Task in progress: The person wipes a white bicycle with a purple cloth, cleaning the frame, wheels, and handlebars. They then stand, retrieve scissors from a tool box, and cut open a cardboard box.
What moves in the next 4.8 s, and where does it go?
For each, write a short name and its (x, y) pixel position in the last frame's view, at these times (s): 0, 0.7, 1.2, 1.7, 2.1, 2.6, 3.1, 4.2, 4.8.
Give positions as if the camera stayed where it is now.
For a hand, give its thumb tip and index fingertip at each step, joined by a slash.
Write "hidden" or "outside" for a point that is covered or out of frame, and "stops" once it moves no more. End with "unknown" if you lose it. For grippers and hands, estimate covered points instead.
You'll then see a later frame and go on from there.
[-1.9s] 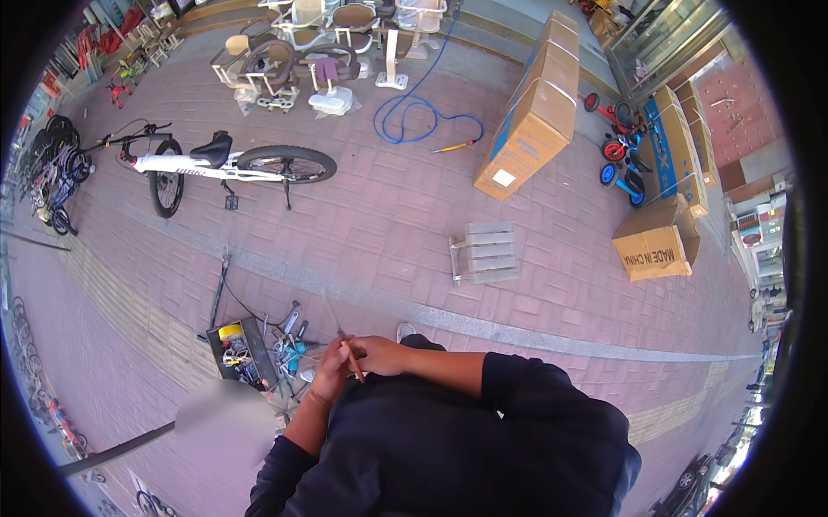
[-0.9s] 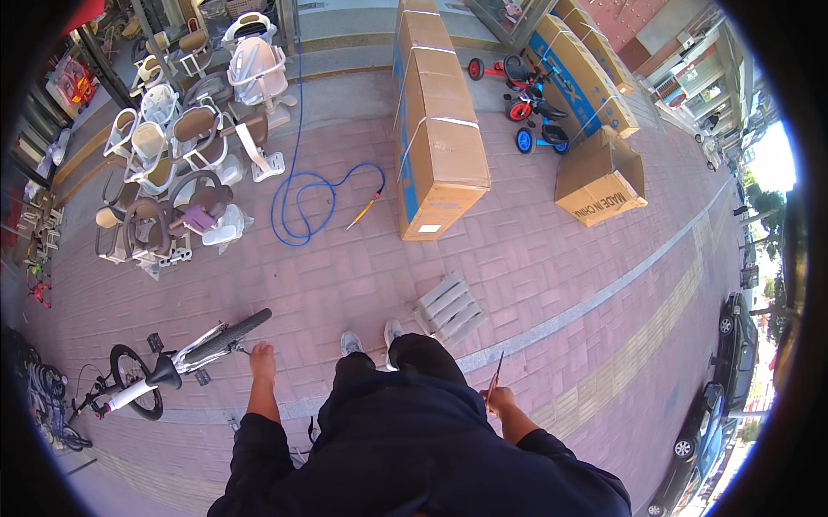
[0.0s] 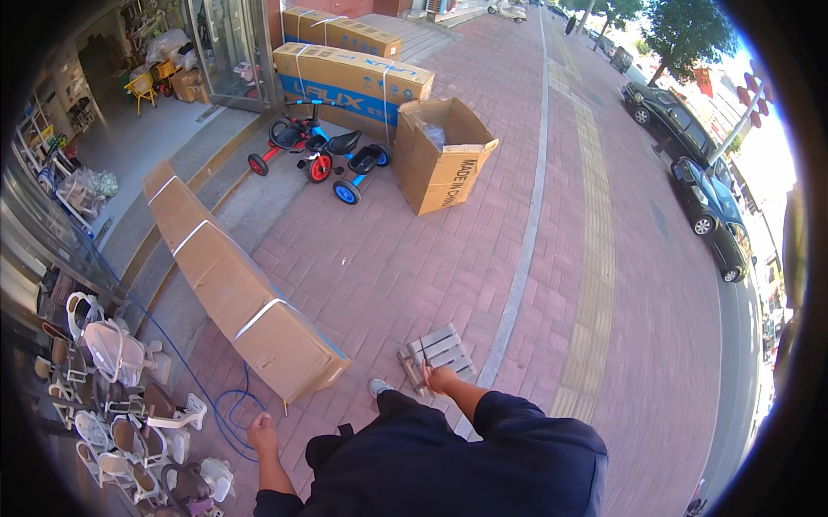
orange-handled scissors: (426, 364) (436, 498) (440, 516) outside outside outside outside (484, 492) (413, 457)
long cardboard bicycle box: (239, 291) (239, 291) (236, 288) (227, 288) (241, 295) (307, 343) (411, 413) (407, 418) (368, 383)
white packing strap: (260, 315) (260, 315) (272, 305) (266, 308) (253, 293) (332, 347) (475, 441) (482, 439) (441, 307)
white packing strap: (192, 237) (192, 237) (192, 237) (186, 234) (186, 231) (242, 292) (409, 421) (419, 421) (391, 410)
white packing strap: (162, 190) (162, 190) (162, 190) (157, 188) (160, 185) (189, 223) (281, 353) stops
left hand: (264, 419)/(262, 417) (261, 331)/(255, 322) (262, 316)/(262, 308) (260, 319)/(256, 317) (251, 307)/(244, 312) (345, 376)/(337, 377) (500, 459)/(498, 463) (514, 455)/(510, 458) (380, 427)/(375, 417)
right hand: (416, 382)/(430, 380) (422, 495)/(417, 496) (421, 515)/(417, 516) outside outside outside outside (472, 489)/(464, 495) (411, 468)/(414, 475)

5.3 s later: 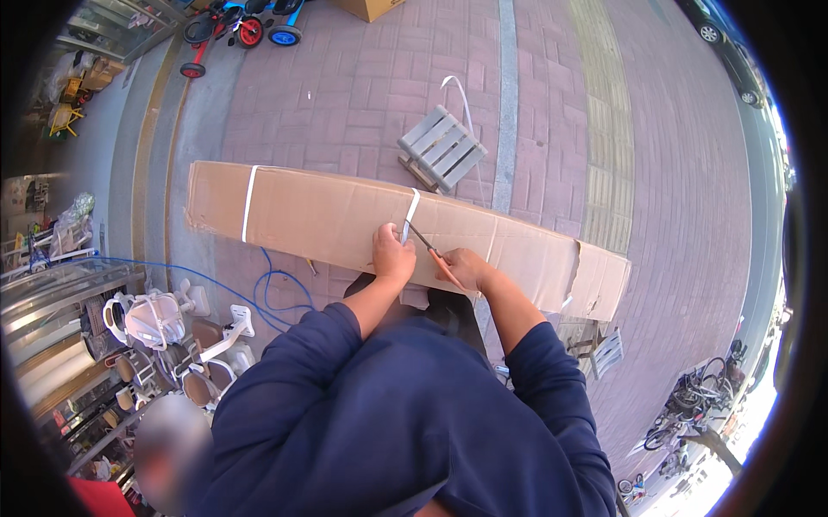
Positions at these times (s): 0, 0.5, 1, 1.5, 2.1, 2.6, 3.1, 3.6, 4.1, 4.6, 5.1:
orange-handled scissors: (433, 252) (433, 244) (368, 235) (314, 212) (318, 214) (417, 219) (456, 197) (461, 199) (459, 205) (477, 184) (509, 191)
long cardboard bicycle box: (408, 233) (408, 233) (408, 233) (408, 233) (408, 233) (408, 233) (375, 208) (378, 207) (377, 219) (394, 234) (406, 227)
white packing strap: (410, 216) (400, 224) (426, 95) stops
white packing strap: (248, 203) (248, 203) (248, 203) (297, 183) (297, 217) (341, 110) stops
left hand: (406, 239)/(397, 233) (400, 232)/(392, 232) (245, 239)/(244, 239) (282, 212)/(276, 211) (265, 230)/(266, 231) (320, 251)/(305, 242) (320, 235)/(319, 234) (309, 230)/(314, 232) (308, 228)/(312, 232) (280, 180)/(280, 194) (267, 152)/(290, 167)
right hand: (437, 278)/(446, 274) (438, 266)/(450, 263) (376, 258)/(390, 252) (320, 234)/(332, 235) (324, 235)/(341, 231) (417, 238)/(428, 231) (457, 212)/(470, 193) (459, 213)/(472, 195) (458, 222)/(472, 207) (474, 208)/(491, 203) (511, 206)/(522, 197)

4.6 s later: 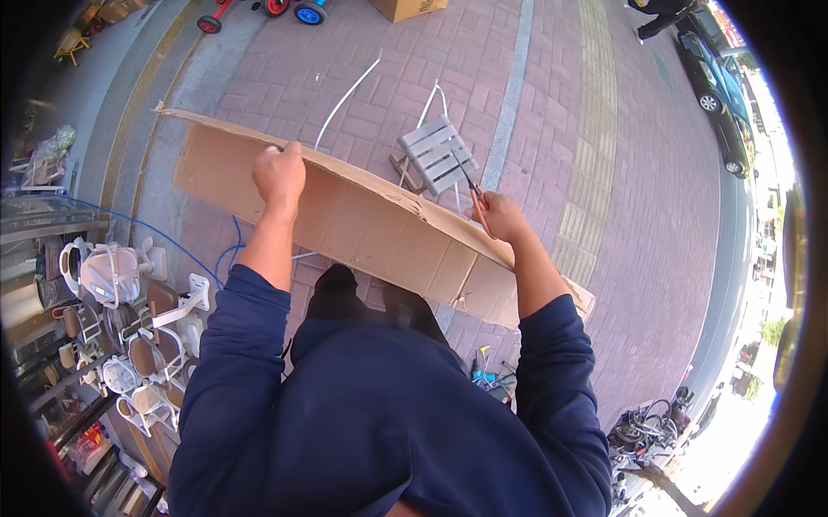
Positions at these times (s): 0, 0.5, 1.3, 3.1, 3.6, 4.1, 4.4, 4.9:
orange-handled scissors: (475, 191) (509, 201) (500, 145) (558, 226) (565, 245) (507, 266) (513, 281) (488, 326)
long cardboard bicycle box: (382, 226) (393, 220) (380, 225) (414, 223) (384, 240) (376, 237) (395, 233) (411, 230)
left hand: (291, 144)/(285, 159) (288, 112)/(304, 134) (403, 157)/(344, 118) (399, 217)/(391, 185) (361, 304)/(373, 294) (376, 346)/(365, 297) (409, 270)/(351, 280) (375, 246)/(355, 242)
right hand: (468, 213)/(483, 212) (508, 214)/(519, 208) (493, 158)/(505, 157) (551, 230)/(561, 235) (553, 251)/(562, 251) (508, 277)/(518, 266) (514, 292)/(524, 286) (475, 328)/(481, 331)

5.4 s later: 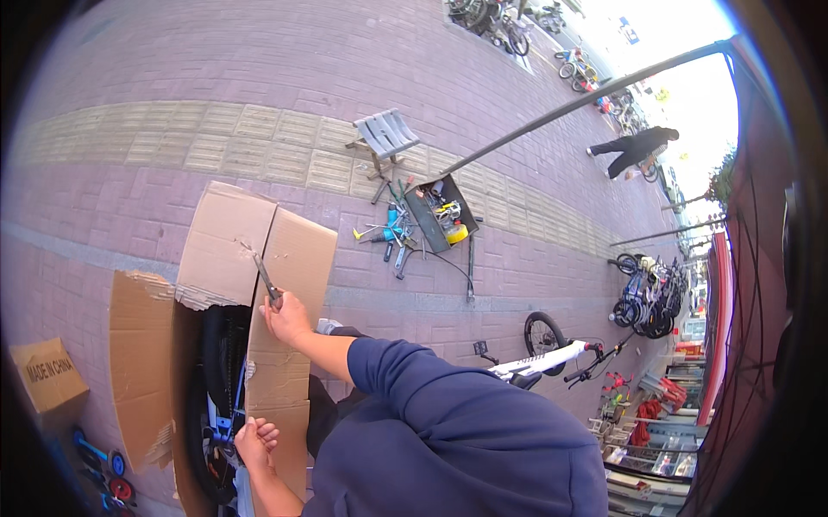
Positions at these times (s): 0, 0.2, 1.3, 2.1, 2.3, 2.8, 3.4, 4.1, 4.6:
orange-handled scissors: (269, 287) (256, 286) (252, 291) (256, 300) (255, 299) (279, 291) (265, 328) (262, 382) (262, 379)
long cardboard bicycle box: (233, 362) (218, 353) (216, 318) (208, 294) (210, 296) (223, 347) (224, 411) (216, 467) (215, 466)
left hand: (248, 418)/(260, 419) (225, 330)/(225, 327) (217, 282)/(213, 274) (254, 191)/(238, 197) (251, 188)/(239, 193) (249, 438)/(223, 449) (251, 451)/(250, 450) (182, 484)/(163, 505) (188, 496)/(193, 499)
right hand: (262, 308)/(277, 299) (254, 302)/(270, 291) (251, 304)/(266, 298) (245, 322)/(265, 308) (243, 322)/(263, 308) (262, 314)/(281, 305) (282, 344)/(288, 333) (274, 385)/(261, 376) (273, 381)/(259, 373)

